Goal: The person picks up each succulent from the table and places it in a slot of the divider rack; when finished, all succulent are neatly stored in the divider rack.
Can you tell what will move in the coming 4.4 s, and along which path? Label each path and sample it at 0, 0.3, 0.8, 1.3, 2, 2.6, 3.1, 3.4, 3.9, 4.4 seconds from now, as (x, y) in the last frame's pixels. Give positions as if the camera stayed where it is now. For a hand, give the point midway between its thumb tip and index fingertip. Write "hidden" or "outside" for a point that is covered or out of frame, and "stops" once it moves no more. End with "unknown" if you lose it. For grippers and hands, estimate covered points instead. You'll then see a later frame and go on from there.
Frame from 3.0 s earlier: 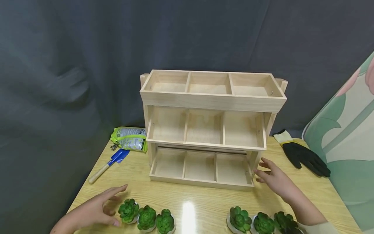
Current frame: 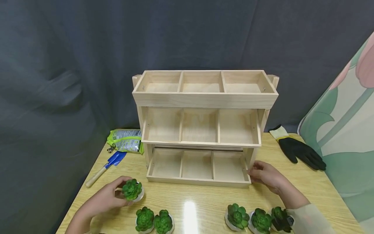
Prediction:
green succulent in white pot: (133, 190) (140, 184) (151, 176) (159, 167) (169, 163) stops
left hand: (138, 191) (145, 184) (155, 176) (163, 168) (172, 167) (172, 165) (173, 166) (173, 165) (169, 160) (163, 168)

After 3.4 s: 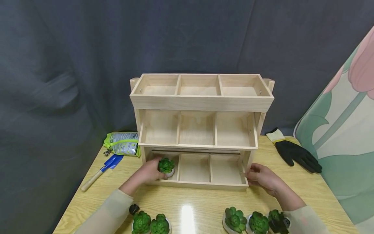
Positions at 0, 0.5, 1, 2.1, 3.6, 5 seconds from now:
left hand: (170, 168) (167, 163) (160, 170) (145, 199) (147, 222) (145, 220)

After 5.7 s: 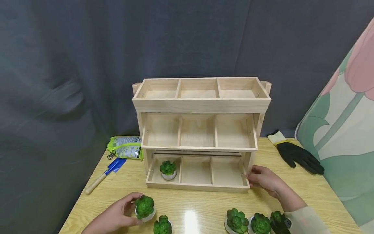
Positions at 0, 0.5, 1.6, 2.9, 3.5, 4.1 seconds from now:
green succulent in white pot: (145, 209) (156, 192) (182, 176) (200, 166) (201, 168) (201, 169)
left hand: (149, 208) (160, 192) (184, 176) (202, 166) (203, 167) (204, 169)

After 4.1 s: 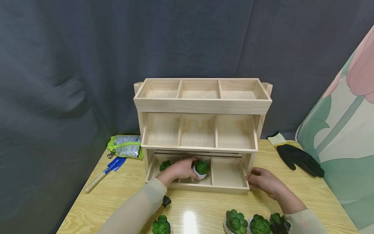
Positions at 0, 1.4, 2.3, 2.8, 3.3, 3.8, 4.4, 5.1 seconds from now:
left hand: (204, 170) (197, 168) (190, 176) (176, 183) (162, 201) (157, 216) (163, 224) (167, 226)

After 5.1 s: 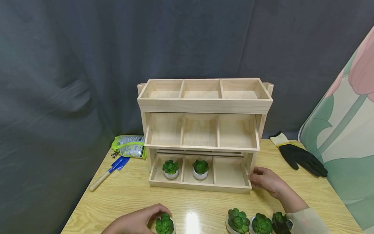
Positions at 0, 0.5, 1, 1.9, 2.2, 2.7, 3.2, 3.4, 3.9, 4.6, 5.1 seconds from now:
green succulent in white pot: (165, 225) (166, 225) (167, 222) (180, 201) (184, 193) (195, 183) (205, 177) (207, 175) (215, 170) (228, 167) (233, 168)
left hand: (170, 224) (171, 225) (171, 222) (183, 201) (188, 193) (199, 183) (207, 177) (210, 174) (218, 171) (232, 169) (236, 169)

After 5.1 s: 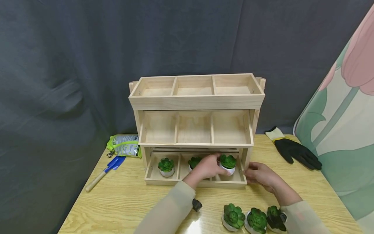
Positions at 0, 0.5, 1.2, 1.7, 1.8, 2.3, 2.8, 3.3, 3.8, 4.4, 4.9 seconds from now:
left hand: (231, 165) (232, 168) (231, 166) (227, 166) (225, 167) (211, 165) (180, 164) (158, 168) (146, 165) (151, 164) (152, 164)

